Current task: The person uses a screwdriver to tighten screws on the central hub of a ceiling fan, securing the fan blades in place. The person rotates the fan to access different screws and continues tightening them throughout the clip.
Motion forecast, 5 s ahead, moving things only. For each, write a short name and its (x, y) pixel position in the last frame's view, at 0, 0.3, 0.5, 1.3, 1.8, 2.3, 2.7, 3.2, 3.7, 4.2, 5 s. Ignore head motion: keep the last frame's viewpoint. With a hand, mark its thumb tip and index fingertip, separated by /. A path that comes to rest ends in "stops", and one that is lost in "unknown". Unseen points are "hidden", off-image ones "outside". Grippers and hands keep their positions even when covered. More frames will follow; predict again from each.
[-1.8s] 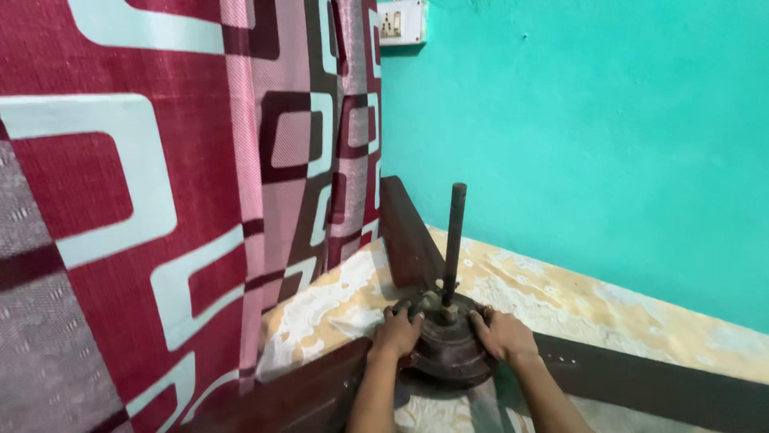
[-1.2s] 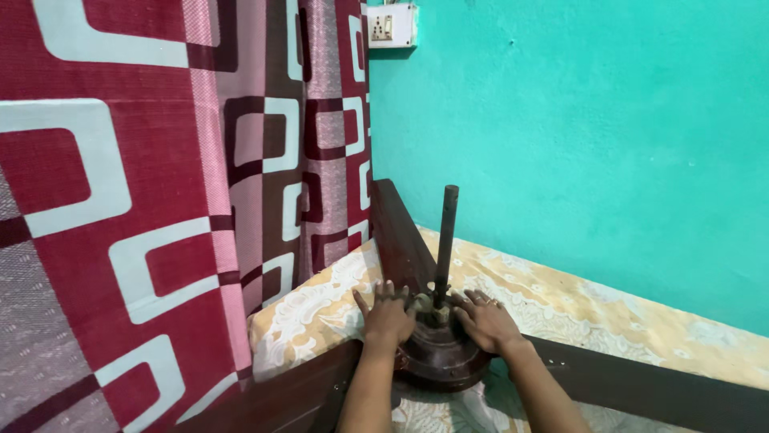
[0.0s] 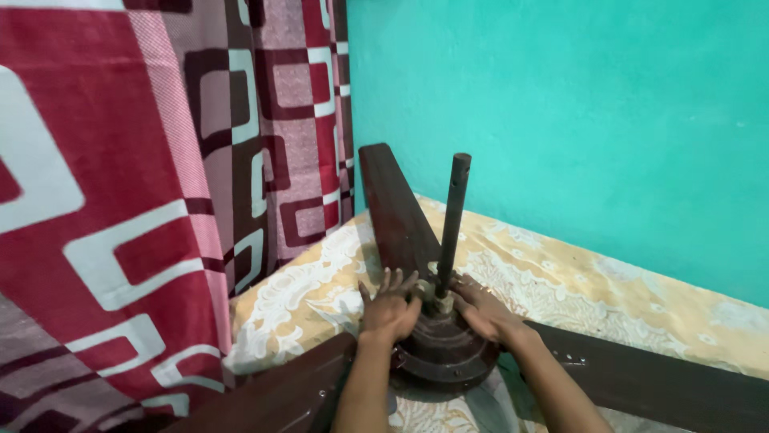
yellow-handled screwdriver: hidden hidden hidden hidden outside outside outside outside outside outside (614, 334)
left hand: (418, 296)/(413, 272) (421, 295)/(416, 272) (423, 299)/(420, 272) (502, 270)/(491, 229) (601, 331)/(586, 294) (627, 361)/(624, 317) (619, 357)/(604, 315) (674, 383)/(652, 339) (695, 390)/(673, 347) (696, 394)/(677, 353) (504, 290)/(494, 278)
right hand: (456, 296)/(450, 280) (456, 294)/(449, 282) (455, 295)/(448, 282) (525, 294)/(526, 270) (627, 336)/(619, 303) outside outside outside outside/(723, 425) (762, 431)/(758, 386) (642, 334)/(682, 316)

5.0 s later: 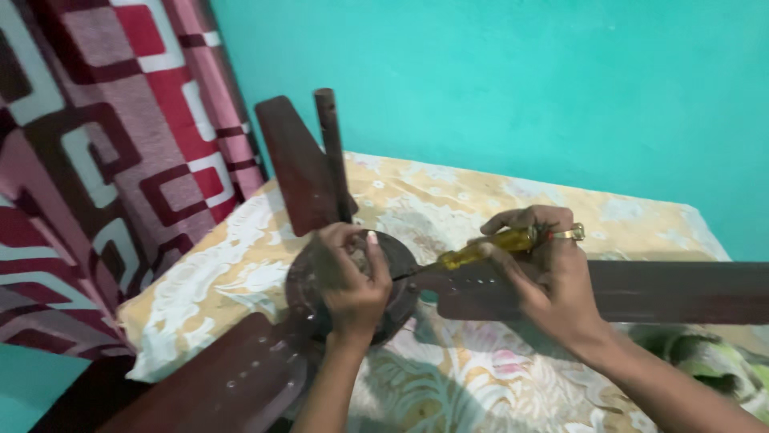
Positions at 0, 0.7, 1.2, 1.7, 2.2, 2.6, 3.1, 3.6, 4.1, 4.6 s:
yellow-handled screwdriver: (463, 256) (437, 262) (410, 291) (424, 258) (439, 221) (441, 211) (431, 209) (414, 205) (408, 205) (404, 201)
left hand: (370, 236)/(357, 226) (347, 248)/(334, 247) (352, 243)/(338, 255) (347, 245)/(334, 254) (349, 261)/(338, 264) (358, 241)/(328, 245) (368, 249)/(315, 233) (388, 286)/(310, 233) (387, 284)/(309, 227) (391, 279)/(314, 227)
right hand: (493, 250)/(521, 224) (485, 271)/(460, 250) (440, 301)/(436, 278) (461, 252)/(460, 253) (461, 197)/(453, 194) (444, 166)/(447, 171) (446, 148)/(441, 156) (427, 145)/(424, 166) (418, 149)/(420, 172) (409, 147)/(414, 168)

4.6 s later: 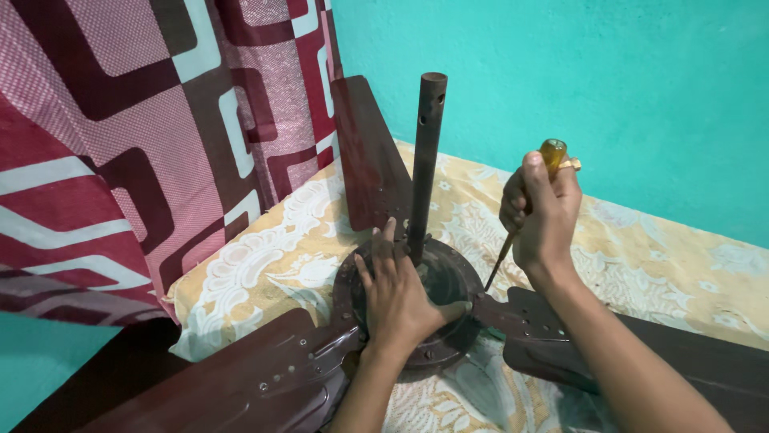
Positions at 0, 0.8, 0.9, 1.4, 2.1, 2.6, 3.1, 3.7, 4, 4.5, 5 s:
yellow-handled screwdriver: (519, 221) (521, 230) (520, 229) (521, 229) (494, 217) (504, 222) (515, 222) (515, 226) (507, 224) (510, 224) (511, 230)
right hand: (536, 153)/(535, 179) (547, 160)/(542, 186) (549, 159)/(542, 186) (550, 161)/(542, 185) (489, 167)/(503, 119) (517, 170)/(524, 155) (553, 126)/(534, 169) (518, 151)/(525, 142) (500, 151)/(534, 153) (528, 163)/(524, 165) (508, 181)/(517, 169)

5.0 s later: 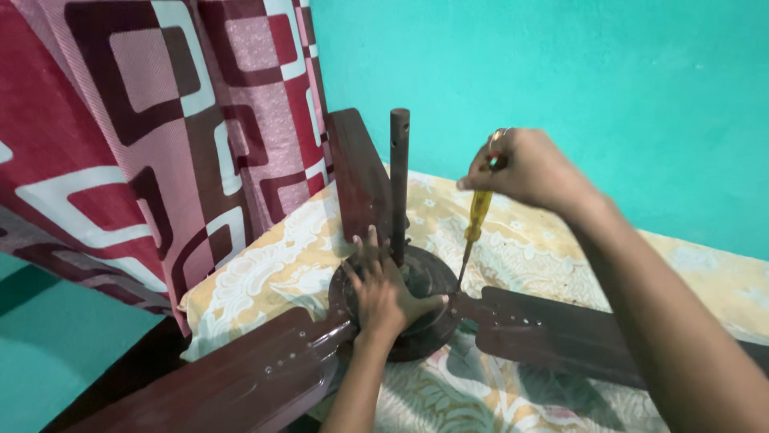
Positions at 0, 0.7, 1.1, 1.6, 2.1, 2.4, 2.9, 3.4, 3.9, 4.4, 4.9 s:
right hand: (469, 189)/(477, 179) (467, 176)/(488, 162) (469, 171)/(479, 154) (467, 181)/(485, 157) (476, 180)/(488, 160) (466, 182)/(494, 157) (457, 185)/(486, 156) (457, 179)/(475, 154) (466, 181)/(485, 151) (463, 182)/(492, 152) (464, 180)/(492, 158)

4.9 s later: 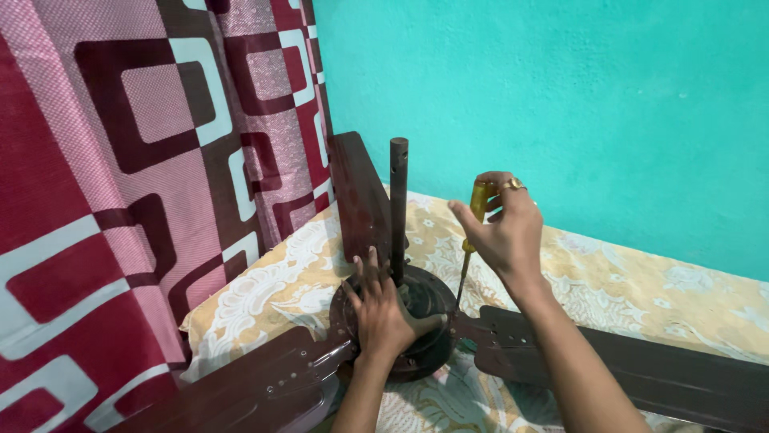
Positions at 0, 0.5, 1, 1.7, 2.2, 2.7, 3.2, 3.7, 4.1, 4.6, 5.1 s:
right hand: (458, 206)/(484, 185) (471, 199)/(499, 192) (485, 190)/(486, 188) (448, 213)/(482, 182) (458, 210)/(488, 182) (481, 204)/(494, 175) (478, 210)/(492, 169) (471, 205)/(483, 164) (467, 204)/(485, 171) (471, 201)/(497, 183) (465, 204)/(491, 181)

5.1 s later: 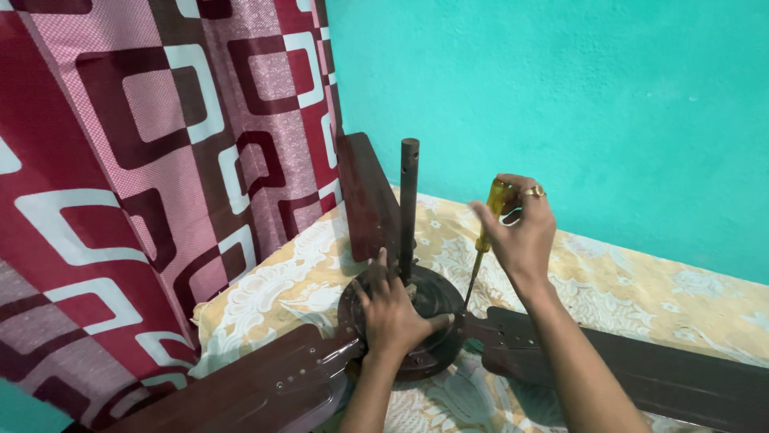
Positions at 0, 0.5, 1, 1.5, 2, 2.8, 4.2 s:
right hand: (476, 202)/(503, 179) (481, 196)/(498, 172) (476, 202)/(493, 173) (474, 196)/(491, 172) (454, 205)/(492, 183) (491, 201)/(510, 177) (477, 197)/(496, 180)

